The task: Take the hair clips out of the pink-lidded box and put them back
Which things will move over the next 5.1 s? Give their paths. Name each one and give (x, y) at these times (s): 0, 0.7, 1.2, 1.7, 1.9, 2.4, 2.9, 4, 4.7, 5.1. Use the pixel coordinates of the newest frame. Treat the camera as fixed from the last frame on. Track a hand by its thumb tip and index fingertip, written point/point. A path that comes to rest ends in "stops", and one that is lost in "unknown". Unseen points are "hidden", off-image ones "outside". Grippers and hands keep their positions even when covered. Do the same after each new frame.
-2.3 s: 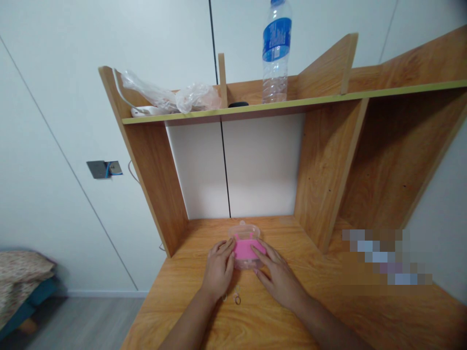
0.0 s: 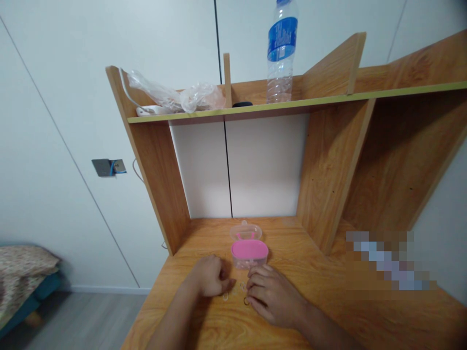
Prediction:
small black hair tie: hidden (229, 303) (228, 303) (240, 294) (242, 295) (242, 295) (242, 296) hidden hidden hidden
left hand: (231, 282)/(220, 286) (226, 299)/(216, 286) (229, 285)/(223, 285) (230, 286)/(221, 284) (233, 288)/(224, 286) (239, 286)/(229, 286) (241, 299)/(232, 288) (244, 293)/(242, 292) (240, 294)/(243, 296) (245, 290)/(242, 290)
right hand: (248, 300)/(247, 301) (249, 298)/(248, 299) (241, 345)/(227, 308) (245, 318)/(239, 297) (252, 300)/(251, 300) (253, 295)/(252, 298) (252, 295)/(246, 290) (252, 293)/(249, 295) stops

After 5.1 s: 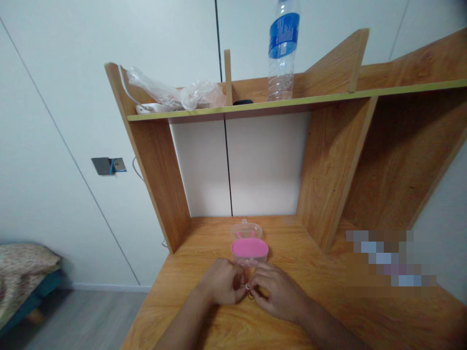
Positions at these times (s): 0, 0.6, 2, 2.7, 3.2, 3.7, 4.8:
small whitish hair tie: (247, 286) (249, 282) (251, 274) (250, 271) (252, 267) (251, 265) (251, 259)
left hand: (245, 288)/(242, 289) (248, 286)/(241, 289) (248, 277)/(246, 279) (246, 273)/(246, 274) (248, 272)/(248, 268) (246, 267)/(247, 266) (244, 265)/(247, 262)
right hand: (254, 291)/(252, 294) (256, 283)/(250, 282) (255, 274)/(249, 270) (255, 273)/(248, 270) (256, 268)/(250, 263) (259, 268)/(249, 263) (262, 262)/(259, 260)

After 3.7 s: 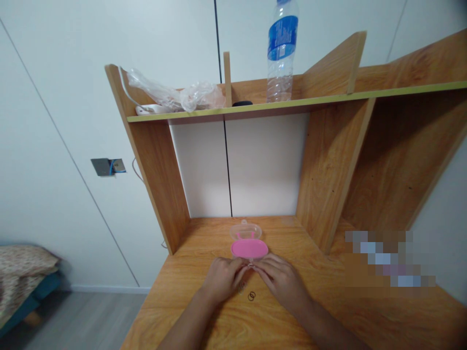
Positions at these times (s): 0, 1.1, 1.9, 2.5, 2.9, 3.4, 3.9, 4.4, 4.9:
small whitish hair tie: (250, 265) (251, 260) (251, 261) (251, 263) (251, 266) (251, 267) (253, 266) (255, 259) (263, 249)
right hand: (258, 269)/(249, 264) (262, 263)/(259, 261) (261, 266)/(254, 264) (257, 268)/(251, 268) (255, 269)/(250, 269) (256, 269)/(249, 269) (256, 269)/(250, 264) (261, 262)/(256, 260) (269, 252)/(266, 252)

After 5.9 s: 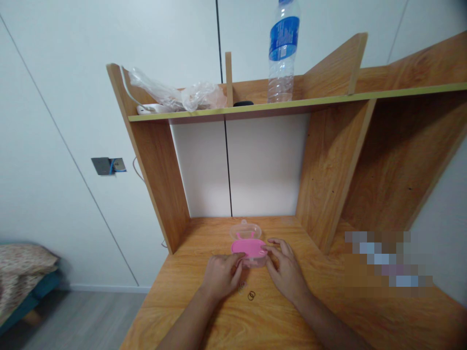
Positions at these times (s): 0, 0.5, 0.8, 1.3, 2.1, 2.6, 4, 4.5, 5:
small whitish hair tie: (242, 286) (243, 285) (245, 289) (250, 287) (248, 276) (250, 269) (252, 269) stops
left hand: (240, 265)/(245, 259) (239, 289)/(242, 285) (240, 291)/(243, 290) (245, 290)/(247, 289) (245, 278)/(244, 284) (249, 272)/(251, 281) (249, 273)/(253, 272) stops
right hand: (269, 255)/(262, 248) (258, 288)/(249, 291) (258, 287)/(255, 295) (257, 288)/(256, 293) (255, 278)/(255, 284) (256, 273)/(247, 270) (256, 272)/(250, 269) stops

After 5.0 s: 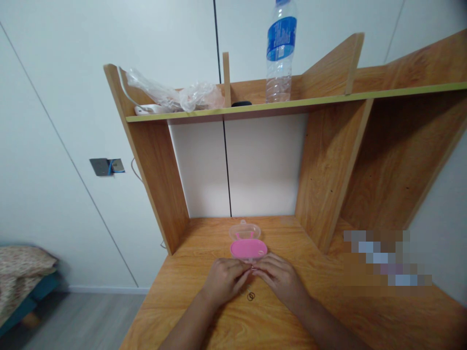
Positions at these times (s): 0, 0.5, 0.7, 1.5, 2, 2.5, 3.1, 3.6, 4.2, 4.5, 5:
small whitish hair tie: (252, 267) (252, 267) (251, 265) (250, 262) (251, 265) (252, 266) (252, 266) (250, 266) (235, 248) stops
left hand: (249, 272)/(254, 270) (247, 272)/(252, 271) (246, 271)/(251, 268) (244, 268)/(249, 266) (249, 271)/(253, 268) (249, 270)/(253, 268) (249, 271)/(254, 268) (248, 270)/(252, 267) (233, 248)/(235, 246) (234, 249)/(235, 249) (227, 251)/(234, 248)
right hand: (255, 271)/(250, 267) (257, 270)/(247, 265) (257, 268)/(251, 265) (258, 265)/(253, 263) (256, 269)/(249, 266) (256, 270)/(249, 266) (256, 269)/(250, 265) (256, 269)/(249, 263) (264, 261)/(256, 253) (264, 261)/(256, 254) (263, 264)/(254, 259)

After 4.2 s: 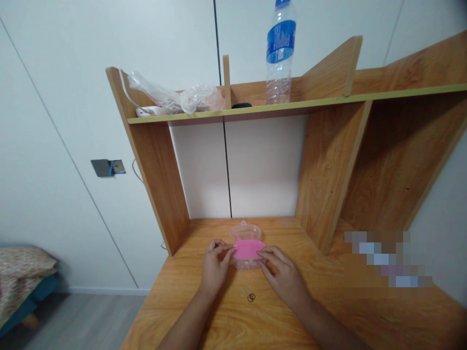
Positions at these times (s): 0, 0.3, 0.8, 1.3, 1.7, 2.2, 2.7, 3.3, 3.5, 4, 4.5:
small black hair tie: (251, 297) (251, 297) (251, 297) hidden hidden hidden hidden hidden hidden (251, 269) hidden
small black hair tie: (252, 297) (252, 297) (252, 297) hidden hidden hidden hidden hidden hidden (252, 269) hidden
left hand: (233, 249)/(235, 247) (234, 250)/(235, 250) (227, 252)/(235, 249) (234, 288)/(235, 289) (239, 297)/(243, 297) (241, 300)/(245, 299) (248, 291)/(246, 295) (244, 277)/(244, 283) (246, 274)/(248, 277) (250, 273)/(253, 270) (250, 274)/(255, 270)
right hand: (264, 262)/(256, 254) (264, 262)/(256, 255) (263, 265)/(254, 260) (253, 300)/(248, 293) (255, 303)/(249, 294) (255, 294)/(253, 294) (255, 285)/(254, 288) (252, 278)/(244, 273) (255, 274)/(244, 264) (256, 272)/(254, 267) (257, 270)/(252, 265)

